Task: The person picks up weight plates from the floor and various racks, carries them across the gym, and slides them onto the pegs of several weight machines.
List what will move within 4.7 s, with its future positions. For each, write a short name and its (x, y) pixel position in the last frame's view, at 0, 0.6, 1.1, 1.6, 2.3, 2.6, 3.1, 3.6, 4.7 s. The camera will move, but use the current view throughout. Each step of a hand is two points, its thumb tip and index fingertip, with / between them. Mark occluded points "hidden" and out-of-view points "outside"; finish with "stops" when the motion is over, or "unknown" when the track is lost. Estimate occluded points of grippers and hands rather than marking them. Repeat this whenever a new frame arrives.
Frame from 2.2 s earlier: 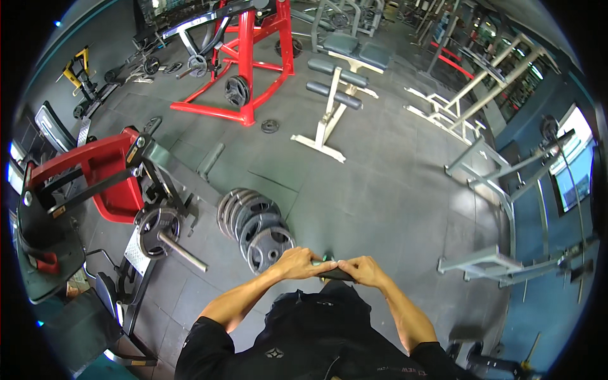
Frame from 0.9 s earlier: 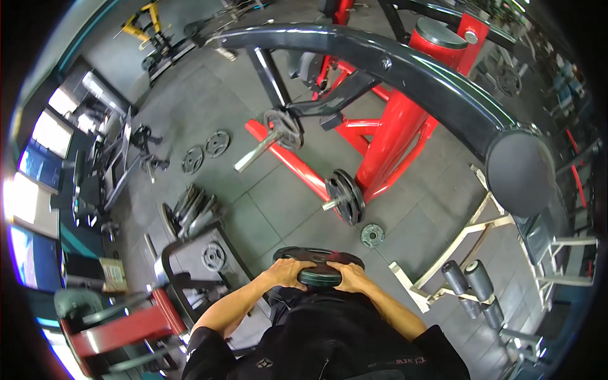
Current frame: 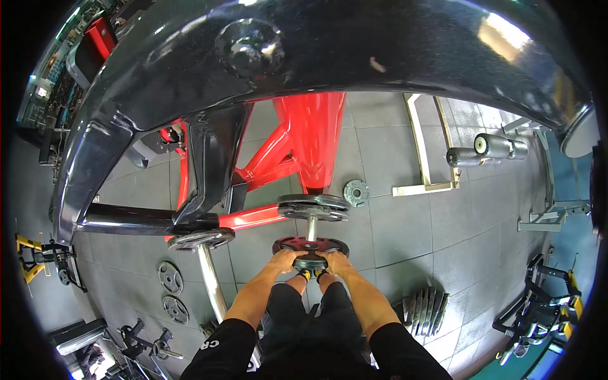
black weight plate: (310, 253) (311, 248) (310, 247) (312, 242) (316, 220) stops
black tri-grip weight plate: (201, 238) (201, 238) (201, 238) (201, 238) (201, 238) (201, 238) (201, 238) (206, 233) (222, 293)
left hand: (290, 266)/(308, 252) (292, 256)/(306, 243) (291, 255)/(305, 242) (296, 246)/(302, 233) (289, 219)/(287, 215) (273, 221)/(283, 226) (275, 276)/(271, 262) (208, 219)/(199, 207) (227, 296)/(221, 289)
right hand: (328, 267)/(317, 252) (325, 260)/(317, 244) (324, 258)/(317, 243) (324, 250)/(320, 235) (345, 224)/(347, 224) (343, 225)/(337, 232) (357, 267)/(354, 263) (357, 313)/(354, 306) (374, 308)/(368, 303)

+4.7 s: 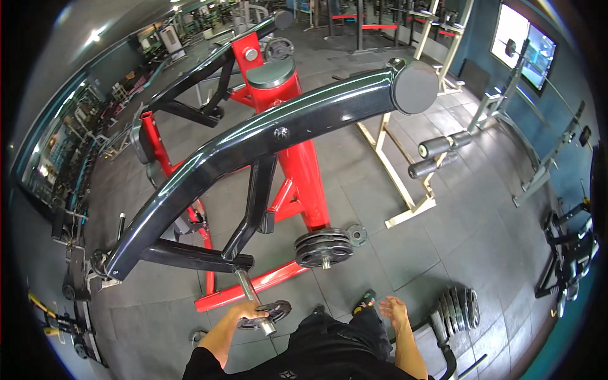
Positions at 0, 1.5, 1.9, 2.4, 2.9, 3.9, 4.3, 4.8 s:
black tri-grip weight plate: (263, 314) (368, 273) (455, 216) (538, 215) (567, 189) (576, 185) (573, 180) (562, 176)
left hand: (268, 315)/(261, 314) (377, 274)/(363, 274) (463, 217)/(452, 214) (550, 198)/(544, 195) (567, 165)/(564, 172) (571, 161)/(570, 160) (571, 131)/(569, 124) (569, 126)/(567, 120)
right hand: (390, 298)/(386, 298) (440, 273)/(435, 274) (470, 233)/(464, 234) (540, 229)/(536, 219) (573, 198)/(571, 197) (581, 188)/(580, 186) (576, 179)/(575, 178) (565, 174)/(564, 176)

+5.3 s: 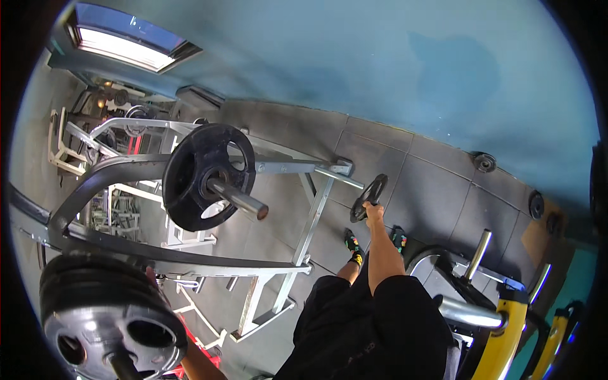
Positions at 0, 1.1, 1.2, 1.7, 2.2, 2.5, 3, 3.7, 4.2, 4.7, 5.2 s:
black tri-grip weight plate: (369, 198) (318, 173) stops
black tri-grip weight plate: (209, 177) (209, 177) (209, 177) (251, 203) (363, 213) (400, 205) (369, 189) (325, 175) stops
left hand: (144, 278)/(124, 274) (159, 283)/(130, 288) (168, 273)/(143, 279) (249, 245)/(218, 242) (272, 227)/(267, 220) (188, 174)/(172, 164) (187, 166)/(176, 158) (188, 169)/(176, 165) (183, 168)/(168, 159) (374, 78)/(377, 68) (511, 128)/(511, 127)
right hand: (363, 203)/(365, 202) (303, 171)/(306, 164) (277, 157)/(280, 144) (281, 180)/(281, 165) (388, 226)/(392, 219) (399, 207)/(405, 207) (369, 191)/(372, 193) (334, 157)/(325, 169) (377, 171)/(374, 183) (482, 185)/(477, 188) (514, 201)/(512, 208)

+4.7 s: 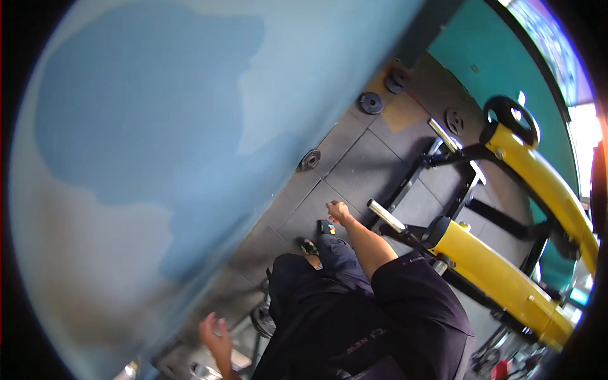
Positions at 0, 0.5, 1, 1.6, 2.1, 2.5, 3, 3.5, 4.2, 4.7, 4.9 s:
small black weight plate: (310, 160) (310, 160) (310, 160) (311, 160) (315, 163) (346, 138) (369, 142) (479, 182) (412, 357) outside outside
small black 2.5 kg plate: (371, 103) (371, 103) (371, 103) (369, 104) (369, 125) (381, 149) (403, 168) (446, 226) (407, 349) outside outside
left hand: (222, 325)/(214, 318) (287, 181)/(286, 175) (326, 163)/(326, 147) (309, 164)/(310, 155) (312, 164)/(310, 163) (344, 137)/(336, 131) (369, 136)/(364, 130) (474, 167)/(461, 169) (432, 343)/(444, 337) outside outside
right hand: (328, 205)/(328, 206) (355, 178)/(361, 176) (366, 123)/(368, 115) (363, 108)/(364, 101) (364, 131)/(365, 120) (381, 151)/(382, 151) (409, 178)/(404, 179) (452, 265)/(448, 246) (385, 366)/(386, 356) outside outside

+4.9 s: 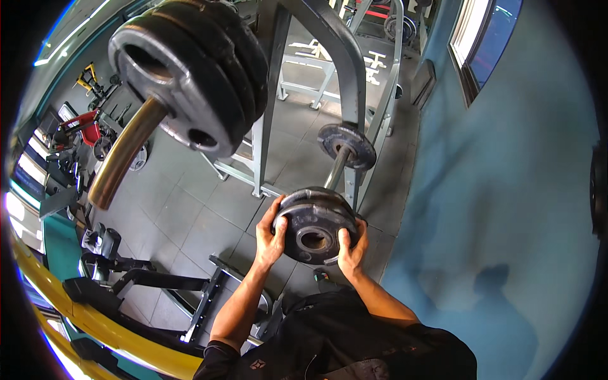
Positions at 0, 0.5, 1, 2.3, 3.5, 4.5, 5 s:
small black weight plate: (315, 214) (343, 160) (349, 137) stops
small black 2.5 kg plate: (314, 233) (339, 175) (345, 148) stops
left hand: (286, 216)/(282, 197) (318, 160)/(304, 134) (309, 174)/(299, 159) outside outside outside outside
right hand: (341, 229)/(350, 219) (360, 186)/(379, 173) (363, 186)/(374, 177) outside outside outside outside

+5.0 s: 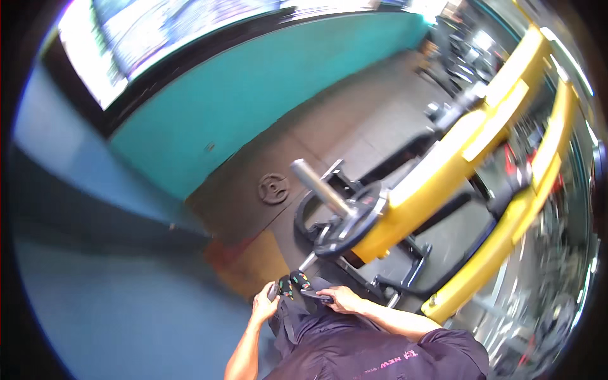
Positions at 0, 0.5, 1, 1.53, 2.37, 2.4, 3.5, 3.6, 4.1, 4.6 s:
small dark weight plate: (273, 292) (349, 305) (415, 335) (447, 354) (480, 355) (482, 354) (509, 362) stops
small dark weight plate: (317, 296) (404, 318) (439, 368) (501, 365) (512, 361) (512, 361) (508, 361) (508, 361) (508, 361) hidden
left hand: (279, 298)/(273, 282) (335, 307)/(344, 293) (399, 333)/(411, 326) (435, 353)/(442, 349) (472, 356)/(477, 351) (475, 355)/(479, 350) (507, 356)/(521, 347) (507, 356)/(521, 346) (498, 354)/(504, 344) (447, 365)/(448, 357)
right hand: (327, 303)/(317, 293) (395, 323)/(401, 317) (432, 369)/(431, 372) (497, 364)/(495, 367) (509, 362)/(508, 370) (508, 363)/(507, 371) (499, 368)/(498, 379) (500, 367)/(500, 379) (505, 367)/(513, 365) (458, 364)/(468, 351)

